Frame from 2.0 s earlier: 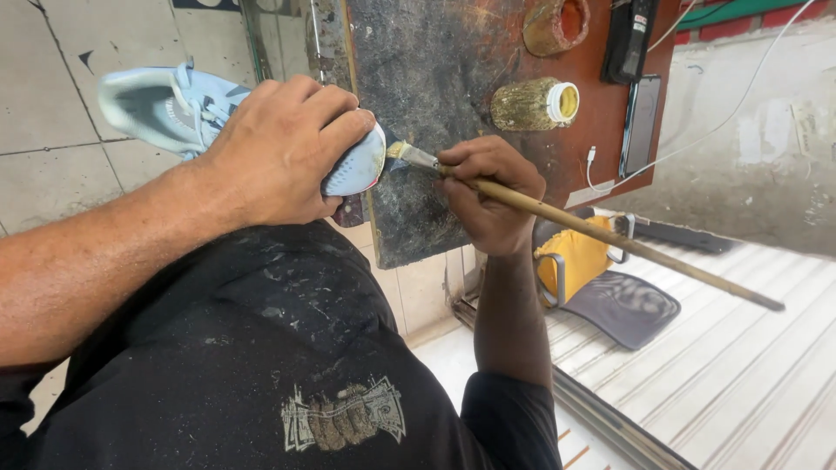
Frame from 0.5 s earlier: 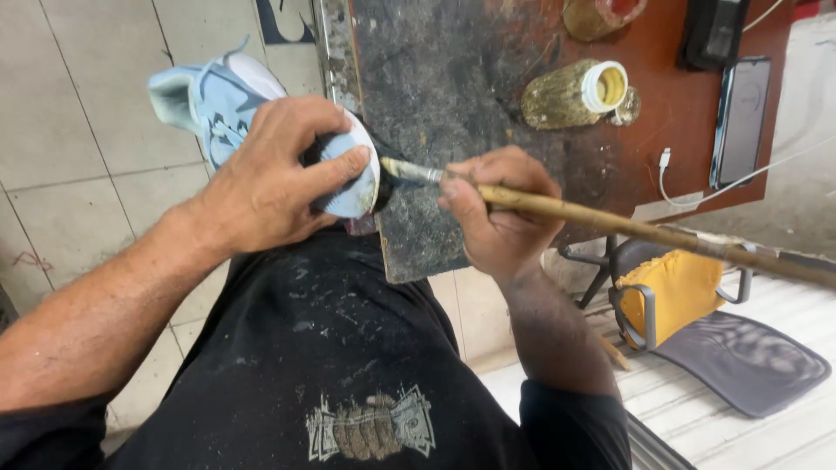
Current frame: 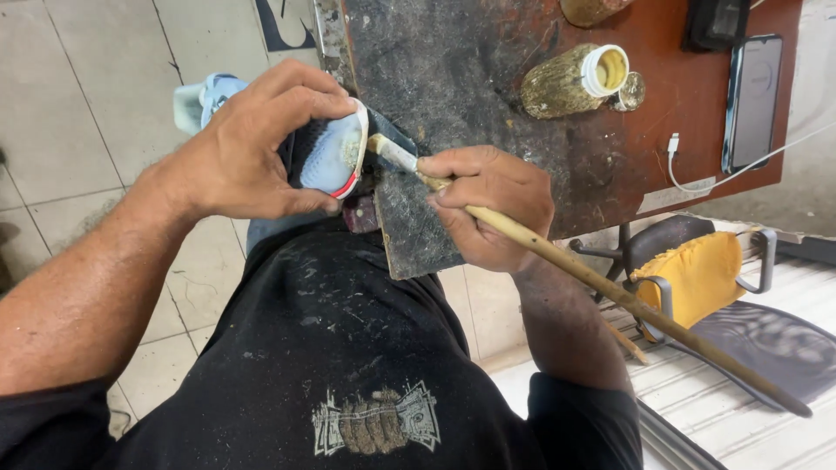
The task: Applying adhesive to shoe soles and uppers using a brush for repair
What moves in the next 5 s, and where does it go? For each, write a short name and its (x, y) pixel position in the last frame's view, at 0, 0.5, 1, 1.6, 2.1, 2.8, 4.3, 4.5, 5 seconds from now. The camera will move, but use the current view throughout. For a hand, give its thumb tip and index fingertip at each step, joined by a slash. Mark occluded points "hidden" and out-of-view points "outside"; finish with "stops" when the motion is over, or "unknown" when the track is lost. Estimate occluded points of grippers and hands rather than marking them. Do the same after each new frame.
long wooden-handled glue brush: (575, 268) (598, 257) (588, 273) (623, 178) (606, 204) (609, 231) (680, 222) (659, 213) (685, 146)
light blue sneaker with red stripe: (307, 146) (308, 139) (310, 133) (314, 162) (314, 157) (323, 170) (268, 151) (257, 157) (263, 183)
left hand: (341, 207)/(353, 108) (336, 207)/(356, 96) (336, 188)/(355, 76) (340, 216)/(360, 114) (343, 213)/(359, 118) (345, 214)/(358, 120) (291, 220)/(338, 92) (280, 224)/(329, 94) (263, 255)/(325, 135)
right hand: (430, 189)/(442, 199) (426, 167)/(432, 178) (433, 166)/(427, 185) (439, 158)/(455, 152) (431, 151)/(440, 157) (443, 181)/(461, 193) (424, 188)/(445, 192) (408, 189)/(429, 190) (460, 115)/(477, 134)

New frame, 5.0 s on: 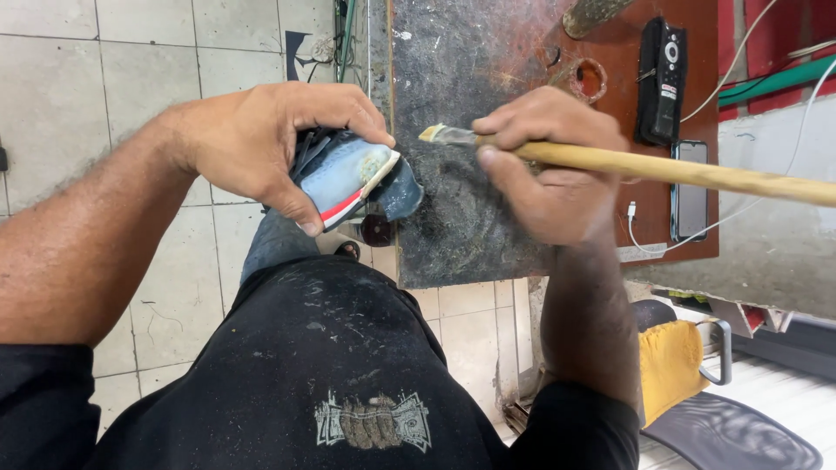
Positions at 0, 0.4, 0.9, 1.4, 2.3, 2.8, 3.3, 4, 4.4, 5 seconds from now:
long wooden-handled glue brush: (634, 166) (604, 177) (578, 190) (575, 147) (596, 202) (594, 251) (602, 247) (592, 249) (597, 292) (595, 250)
light blue sneaker with red stripe: (329, 176) (333, 184) (319, 199) (323, 211) (338, 203) (300, 147) (277, 155) (276, 159) (279, 162) (332, 181)
left hand: (314, 235)/(384, 148) (315, 238)/(385, 161) (310, 226)/(378, 167) (309, 230)/(380, 185) (330, 249)/(385, 176) (370, 227)/(393, 179) (360, 230)/(386, 171) (356, 232)/(385, 171) (357, 237)/(387, 169) (380, 218)/(382, 164)
right hand: (487, 139)/(500, 151) (446, 187)/(466, 182) (402, 205)/(416, 205) (439, 166)/(462, 155) (458, 193)/(468, 200) (456, 198)/(468, 208) (459, 206)/(470, 220) (453, 212)/(462, 219) (455, 240)/(462, 247) (479, 221)/(504, 219)

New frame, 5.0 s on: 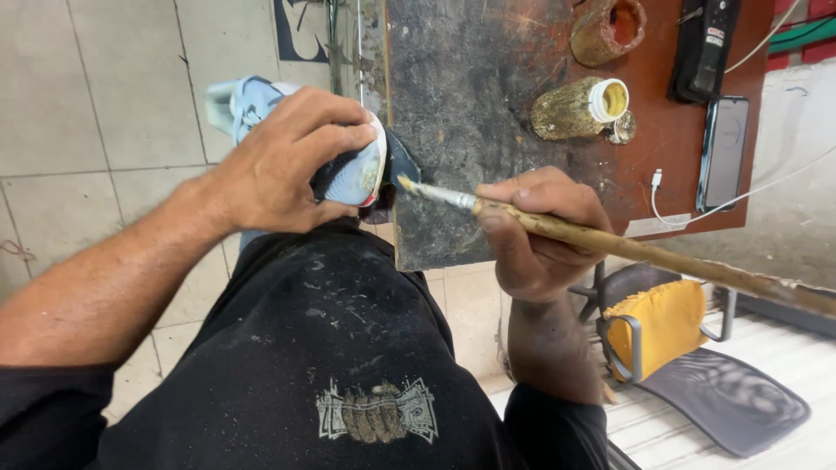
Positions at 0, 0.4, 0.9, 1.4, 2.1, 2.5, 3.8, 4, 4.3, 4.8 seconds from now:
long wooden-handled glue brush: (620, 247) (598, 293) (572, 282) (579, 288) (567, 271) (504, 204) (277, 135) (303, 97) (312, 18) outside
light blue sneaker with red stripe: (313, 157) (280, 121) (264, 132) (289, 161) (280, 198) (174, 231) (17, 186) (32, 187) (79, 188) (115, 196)
left hand: (372, 197)/(370, 136) (368, 189)/(366, 155) (368, 201)/(357, 143) (353, 217)/(352, 141) (287, 249)/(331, 155) (157, 217)/(285, 202) (24, 143)/(155, 153) (36, 154)/(167, 162) (100, 157)/(203, 161) (167, 172)/(218, 175)
right hand: (484, 207)/(514, 206) (444, 196)/(473, 204) (451, 220)/(469, 225) (443, 234)/(452, 240) (408, 240)/(423, 246) (355, 214)/(373, 212) (136, 158)/(155, 147) (169, 128)/(200, 130) (194, 126)/(213, 109) (169, 126)/(180, 103)

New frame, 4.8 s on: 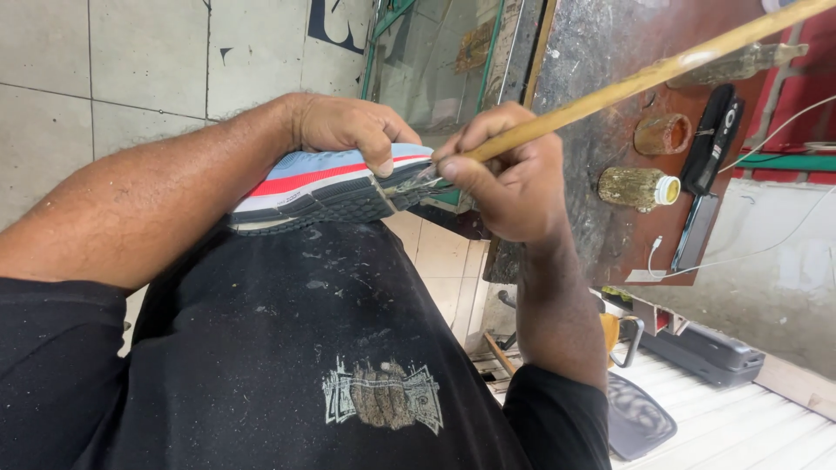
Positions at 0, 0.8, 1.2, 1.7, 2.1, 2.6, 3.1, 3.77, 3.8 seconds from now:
long wooden-handled glue brush: (614, 94) (597, 135) (594, 112) (584, 119) (399, 23) (436, 58) (449, 142) (715, 136) (719, 135)
light blue sneaker with red stripe: (329, 185) (315, 180) (304, 175) (255, 12) (269, 6) outside outside outside outside
left hand: (384, 178)/(414, 187) (372, 167)/(395, 172) (355, 163)/(374, 170) outside outside (291, 46)/outside (312, 13)/outside outside outside
right hand: (441, 158)/(465, 147) (399, 174)/(422, 177) (399, 166)/(412, 160) (447, 177)/(449, 169) (292, 122)/(353, 73) (314, 129)/(375, 84) (335, 133)/(416, 99) (584, 73)/(613, 56) (594, 69)/(619, 56)

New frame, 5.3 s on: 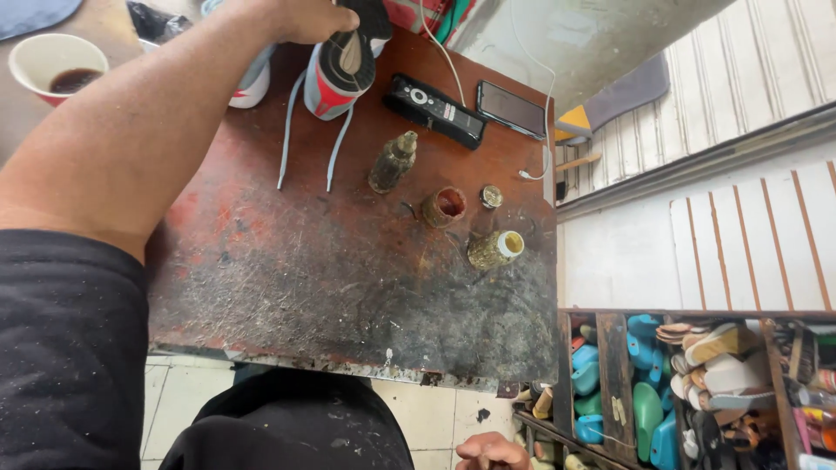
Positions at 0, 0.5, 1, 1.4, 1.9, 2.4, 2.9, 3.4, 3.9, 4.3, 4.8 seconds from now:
long wooden-handled glue brush: hidden hidden (606, 401) (548, 379) (442, 356) outside (607, 408) (748, 437) (783, 428) (785, 318) (664, 193)
light blue sneaker with red stripe: (253, 81) (270, 41) (235, 95) (345, 414) outside outside outside outside outside outside (525, 460)
left hand: (349, 13)/(335, 30) (248, 60)/(237, 50) (192, 105)/(145, 127) outside outside outside outside outside outside (493, 457)/(454, 464) (535, 383)/(493, 388)
right hand: outside/(492, 441) (507, 464)/(500, 427) (500, 439)/(505, 412) (464, 469)/(452, 421) outside/(398, 438) outside outside/(551, 465) outside (731, 437)/(690, 432) (683, 313)/(681, 319) (562, 252)/(569, 256)

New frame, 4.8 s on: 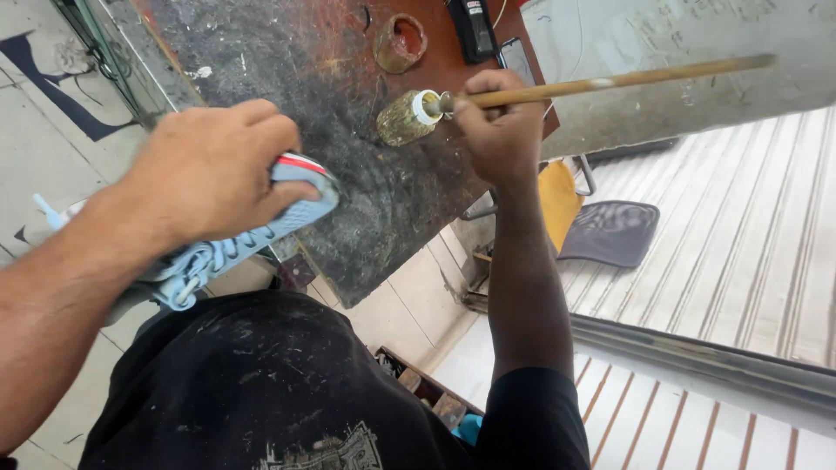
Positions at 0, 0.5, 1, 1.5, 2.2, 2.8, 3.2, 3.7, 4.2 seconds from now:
long wooden-handled glue brush: (594, 85) (621, 73) (563, 55) (596, 95) (526, 242) (501, 265) (512, 250) (515, 245) (527, 232)
light blue sneaker with red stripe: (229, 242) (251, 229) (249, 230) (247, 227) (244, 222) (242, 230) (243, 232) (241, 231) (238, 227)
left hand: (322, 196)/(275, 166) (344, 191)/(299, 155) (350, 187)/(296, 153) (342, 184)/(294, 146) (344, 184)/(295, 145) (344, 188)/(295, 147) (350, 189)/(304, 154) (336, 164)/(305, 157) (340, 164)/(316, 154)
right hand: (463, 101)/(465, 103) (499, 93)/(508, 94) (449, 99)/(454, 96) (512, 90)/(524, 88) (459, 218)/(478, 207) (406, 205)/(419, 209) (411, 199)/(427, 202) (414, 200)/(425, 200) (403, 186)/(419, 190)

